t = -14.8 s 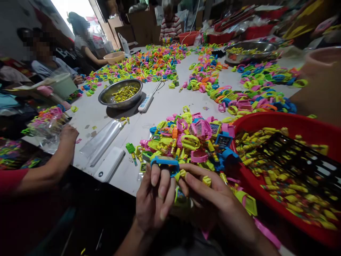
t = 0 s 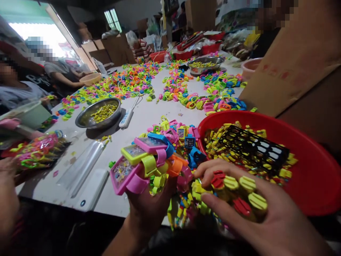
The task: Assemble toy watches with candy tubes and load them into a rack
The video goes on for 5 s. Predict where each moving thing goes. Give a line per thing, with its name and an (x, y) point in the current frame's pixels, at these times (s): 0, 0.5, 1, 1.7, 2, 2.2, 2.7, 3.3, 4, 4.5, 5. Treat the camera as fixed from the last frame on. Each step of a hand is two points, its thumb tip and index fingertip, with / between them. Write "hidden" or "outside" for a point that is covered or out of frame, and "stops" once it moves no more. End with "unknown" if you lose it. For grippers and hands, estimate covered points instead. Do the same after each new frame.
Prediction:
bunch of colorful toy watches: (145, 160) hidden hidden (170, 155) (152, 147) (138, 144) (143, 150) (150, 154) (154, 139) (140, 145) (139, 149)
bunch of yellow and red capped candy tubes: (238, 193) (230, 190) (218, 186) (212, 166) (208, 163) (209, 148) (198, 164) (193, 176) (179, 198) (205, 187) (207, 188)
orange toy watch: (176, 166) hidden hidden (192, 160) (180, 156) (163, 146) (163, 160) (175, 164) (161, 174) (169, 182) (174, 179)
lime green toy watch: hidden hidden hidden hidden hidden (151, 150) (160, 152) (168, 160) (163, 147) (166, 154) (167, 155)
right hand: (200, 185)/(201, 183) (197, 180)/(199, 182) (203, 180)/(193, 179) (199, 173)/(196, 167) (196, 165)/(195, 163) (192, 148)/(196, 146) (176, 160)/(175, 162) (178, 169)/(175, 160) (162, 198)/(165, 173) (186, 184)/(176, 173) (199, 187)/(186, 177)

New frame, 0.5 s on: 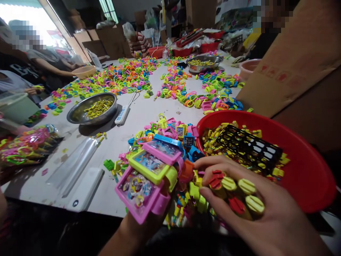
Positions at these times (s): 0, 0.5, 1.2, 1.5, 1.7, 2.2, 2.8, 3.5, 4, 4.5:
bunch of colorful toy watches: hidden hidden (170, 155) (150, 146) (137, 143) (142, 149) (149, 153) (153, 138) (139, 144) (139, 149)
bunch of yellow and red capped candy tubes: (235, 193) (221, 188) (213, 167) (210, 163) (211, 148) (201, 165) (194, 176) (180, 200) (207, 189) (209, 190)
orange toy watch: hidden hidden (193, 160) (181, 156) (163, 146) (164, 160) (176, 164) (162, 175) (170, 183) (174, 180)
lime green toy watch: hidden hidden hidden hidden (151, 149) (159, 151) (167, 160) (163, 146) (167, 155) (169, 155)
right hand: (200, 182)/(203, 185) (205, 182)/(195, 180) (200, 173)/(197, 167) (197, 165)/(196, 163) (193, 148)/(197, 146) (177, 160)/(176, 163) (179, 170)/(175, 159) (162, 200)/(166, 174) (187, 185)/(177, 174) (200, 188)/(187, 178)

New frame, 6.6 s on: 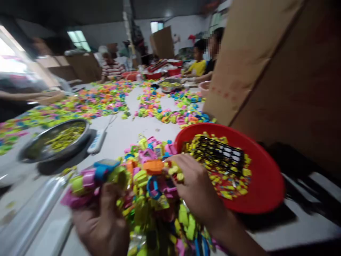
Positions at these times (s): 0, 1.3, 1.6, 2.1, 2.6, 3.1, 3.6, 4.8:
bunch of colorful toy watches: (92, 181) (134, 201) (108, 194) (114, 201) (125, 199) (108, 180) (120, 180) (138, 192)
bunch of yellow and red capped candy tubes: (175, 171) (176, 192) (188, 197) (186, 209) (189, 207) (186, 172) (174, 188) (185, 189)
orange toy watch: (153, 167) (171, 168) stops
lime green toy watch: (120, 178) hidden (158, 188) (148, 207) (158, 210) (152, 163) (158, 162) (158, 162)
left hand: (121, 178)/(110, 183) (132, 207)/(132, 209) (129, 200)/(120, 195) (141, 205)/(129, 200) (141, 209)/(128, 206) (124, 185)/(118, 176) (118, 189)/(123, 187) (131, 198)/(137, 195)
right hand: (176, 171)/(164, 166) (154, 199)/(154, 190) (161, 196)/(164, 189) (157, 222)/(150, 204) (160, 212)/(160, 221) (163, 170)/(163, 172) (149, 193)/(147, 182) (160, 186)/(159, 187)

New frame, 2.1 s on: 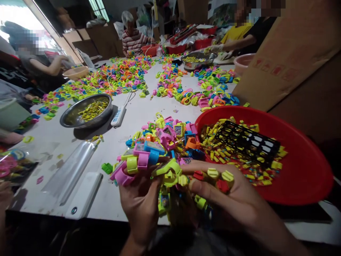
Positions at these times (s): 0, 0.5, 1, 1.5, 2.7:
bunch of colorful toy watches: (139, 161) (146, 163) (132, 143) (143, 144) (161, 157)
bunch of yellow and red capped candy tubes: (215, 178) (215, 178) (213, 147) (198, 160) (212, 162)
lime green toy watch: (169, 172) (177, 177) (173, 135) (180, 135) (180, 135)
left hand: (162, 169)/(151, 163) (159, 173)/(148, 169) (147, 150)/(140, 142) (143, 150)/(146, 152) (155, 160)/(158, 160)
right hand: (183, 183)/(172, 169) (183, 177)/(181, 185) (187, 142)/(184, 145) (173, 159)/(167, 151) (184, 155)/(181, 157)

